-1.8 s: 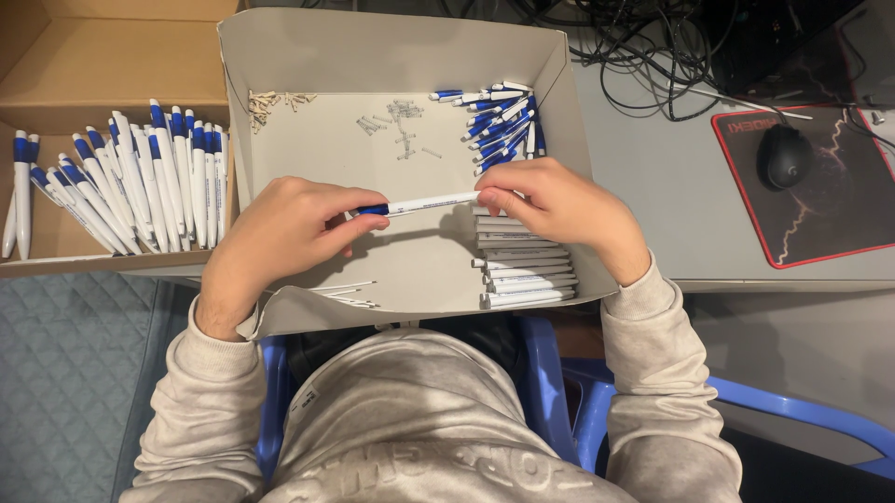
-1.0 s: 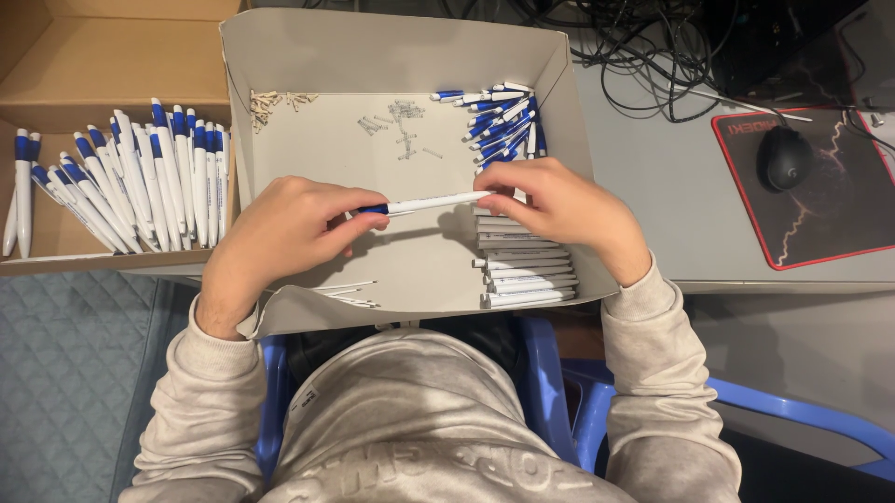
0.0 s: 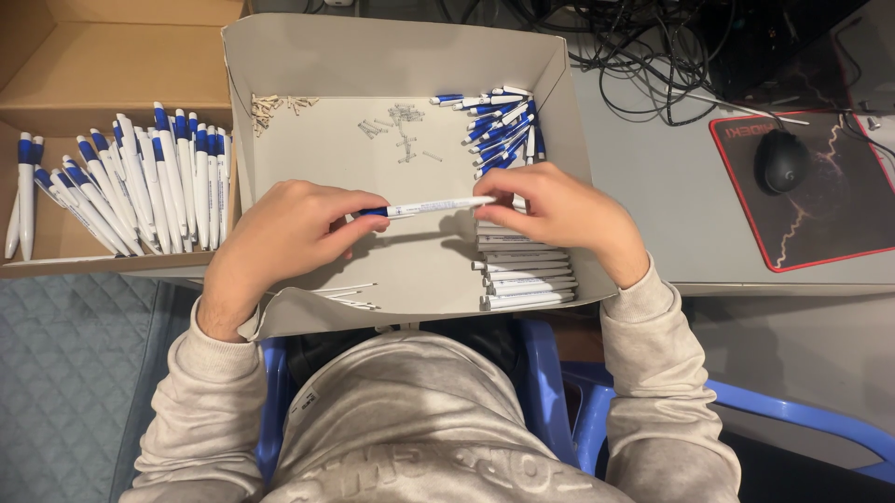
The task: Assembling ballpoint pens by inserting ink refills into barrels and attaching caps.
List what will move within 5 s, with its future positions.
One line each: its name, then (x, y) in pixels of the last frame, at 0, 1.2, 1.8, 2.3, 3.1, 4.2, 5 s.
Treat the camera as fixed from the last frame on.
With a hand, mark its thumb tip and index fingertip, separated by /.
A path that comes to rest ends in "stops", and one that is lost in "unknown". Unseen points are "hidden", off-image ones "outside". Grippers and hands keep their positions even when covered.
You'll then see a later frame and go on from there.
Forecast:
white ballpoint pen with blue top: (420, 207) (392, 192) (112, 106) (89, 131) hidden hidden hidden
thin white ink refill: hidden hidden hidden hidden hidden (339, 289) (431, 142)
left hand: (371, 220)/(388, 211) (365, 192)/(369, 174) (40, 65)/(48, 70) (43, 101)/(19, 52) (99, 120)/(70, 92) (341, 290)/(328, 286) (418, 146)/(411, 143)
right hand: (481, 205)/(475, 206) (482, 212)/(465, 211) (500, 216)/(496, 218) (499, 212)/(499, 215) (502, 228)/(492, 236) (508, 218)/(500, 219) (510, 222)/(502, 217)

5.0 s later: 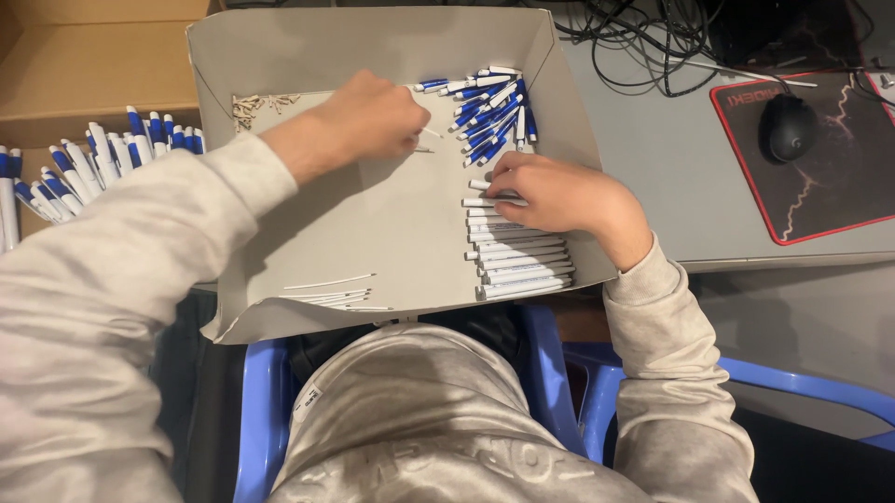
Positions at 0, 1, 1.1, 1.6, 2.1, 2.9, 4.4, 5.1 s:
thin white ink refill: (417, 127) (435, 142) (426, 141) (427, 166) (431, 175) (431, 175) (426, 172) (423, 172)
white pen barrel: (509, 187) (509, 187) (509, 187) (509, 187) (509, 187) (499, 187) (466, 179) (459, 179)
left hand: (404, 133)/(397, 130) (452, 156)/(450, 146) (439, 150)/(440, 144) (421, 170)/(426, 176) (435, 178)/(438, 179) (427, 175)/(428, 171) (401, 169)/(411, 166) (401, 174)/(410, 168)
right hand: (501, 207)/(494, 202) (487, 168)/(475, 172) (488, 165)/(474, 168) (476, 169)/(462, 177) (475, 174)/(464, 183) (493, 176)/(484, 181) (485, 217)/(454, 194) (480, 221)/(449, 195)

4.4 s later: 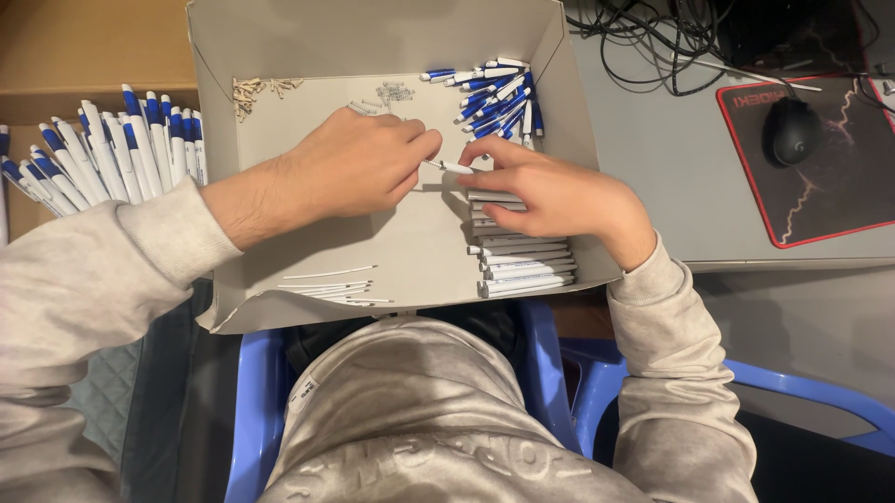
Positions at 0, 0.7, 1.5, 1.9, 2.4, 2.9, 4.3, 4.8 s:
white pen barrel: (473, 172) (467, 172) (453, 164) (452, 158) (447, 164) (443, 177) stops
left hand: (407, 160)/(417, 157) (407, 165)/(416, 159) (435, 134)/(486, 101) (397, 49)/(382, 25) (267, 82)/(267, 86) (273, 83)/(271, 89) (387, 141)/(417, 145) (392, 139)/(420, 147)
right hand: (491, 211)/(460, 187) (487, 216)/(455, 188) (481, 214)/(443, 172) (484, 212)/(442, 168) (486, 212)/(439, 172) (485, 218)/(437, 177) (486, 226)/(439, 183) (486, 227)/(439, 185)

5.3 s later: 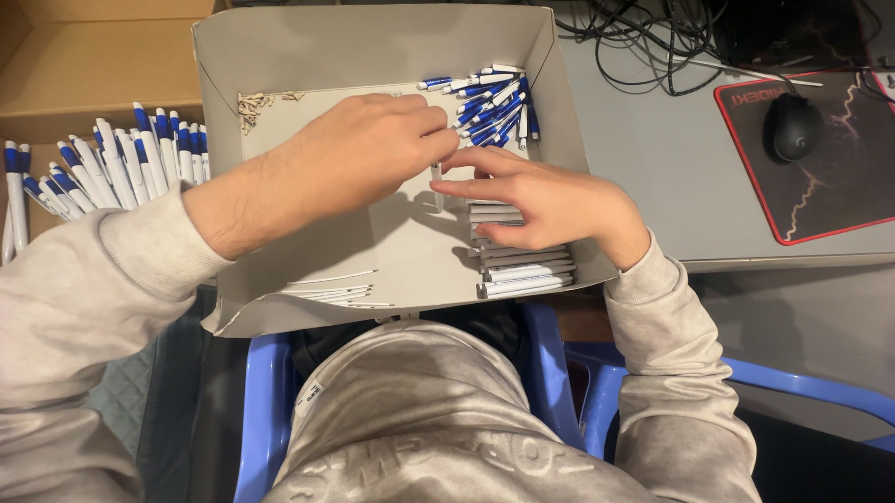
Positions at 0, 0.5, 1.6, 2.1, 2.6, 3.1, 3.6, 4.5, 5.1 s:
white pen barrel: (438, 183) (439, 184) (436, 184) (403, 188) (407, 193) (402, 188) (404, 190) (404, 195) (401, 161)
blue and white pen cap: hidden hidden (479, 149) (484, 155) (482, 159) (453, 131) (427, 138) (414, 163) (431, 133)
left hand: (401, 151)/(421, 158) (424, 163)/(431, 169) (439, 178)/(440, 178) (403, 179)/(405, 174) (406, 190)/(418, 187) (404, 182)/(404, 202) (405, 185)/(383, 210) (394, 188)/(416, 186) (412, 159)/(419, 158)
right hand: (483, 230)/(435, 189) (482, 224)/(438, 199) (484, 156)/(475, 157) (485, 164)/(479, 164) (489, 163)/(486, 161) (449, 124)/(441, 114) (432, 131)/(430, 129) (417, 152)/(406, 151) (433, 129)/(445, 119)

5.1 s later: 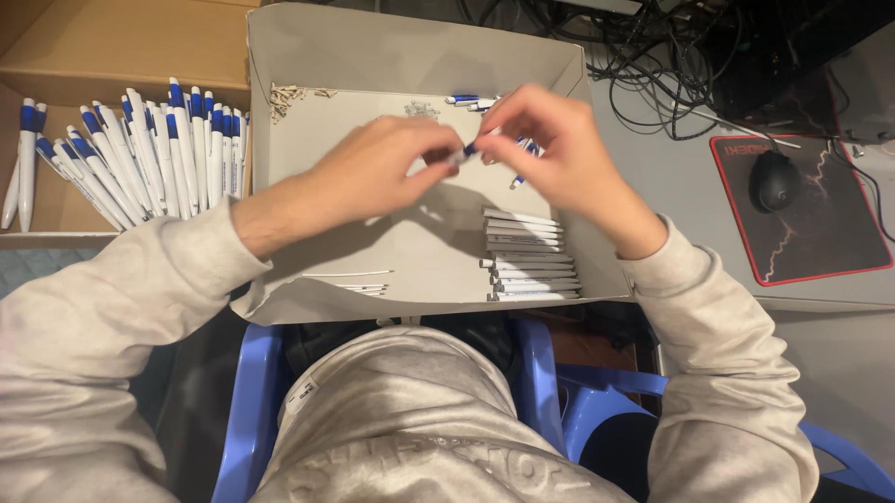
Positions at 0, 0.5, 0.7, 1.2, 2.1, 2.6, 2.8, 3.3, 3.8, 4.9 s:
white pen barrel: (439, 168) (427, 171) (420, 171) (419, 179) (422, 186) stops
blue and white pen cap: (477, 145) (484, 169) (475, 169) (472, 180) (474, 187) (477, 184) (476, 187) (474, 193) (474, 191) (482, 184)
left hand: (451, 167)/(455, 167) (450, 180)/(452, 163) (442, 176)/(434, 174) (440, 178)/(432, 186) (439, 192)/(437, 186) (438, 191)/(436, 187) (439, 197)/(435, 186) (440, 190)/(433, 196) (433, 178)/(428, 188) (444, 191)/(430, 191)
right hand: (479, 141)/(493, 134) (490, 171)/(508, 167) (477, 179)/(474, 156) (472, 188)/(464, 175) (476, 176)/(462, 193) (471, 187)/(469, 183) (472, 186)/(468, 192) (478, 176)/(478, 205) (470, 197)/(469, 191) (477, 186)/(474, 200)

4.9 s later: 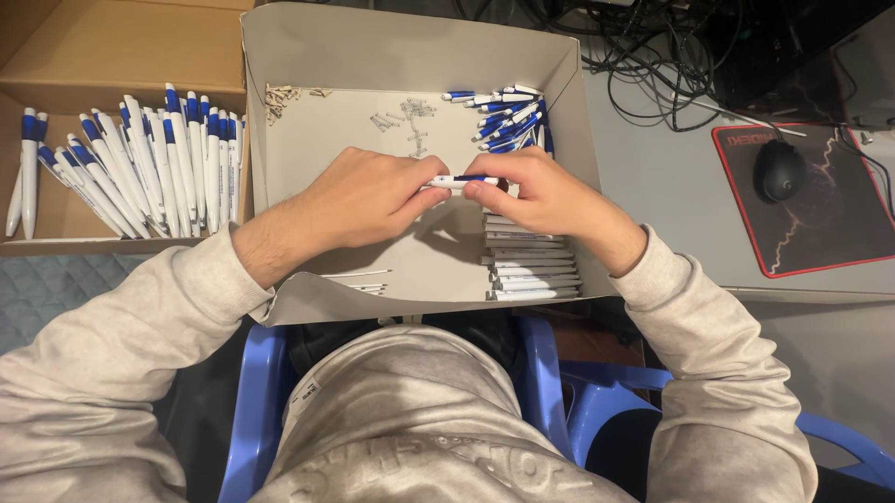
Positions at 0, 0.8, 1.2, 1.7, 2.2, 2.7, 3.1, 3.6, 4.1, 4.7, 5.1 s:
left hand: (438, 189)/(425, 189) (443, 191)/(449, 171) (441, 187)/(438, 180) (437, 187)/(437, 185) (428, 172)/(426, 178) (439, 202)/(439, 180) (436, 195)/(431, 189) (442, 193)/(444, 176) (441, 189)/(442, 180) (438, 188)/(432, 190) (439, 191)/(426, 194)
right hand: (471, 183)/(468, 197) (472, 171)/(483, 207) (467, 186)/(461, 189) (471, 177)/(479, 216) (465, 193)/(469, 194) (476, 170)/(493, 211) (471, 184)/(470, 192) (472, 176)/(481, 214) (472, 186)/(467, 189) (471, 183)/(466, 198) (470, 178)/(471, 206)

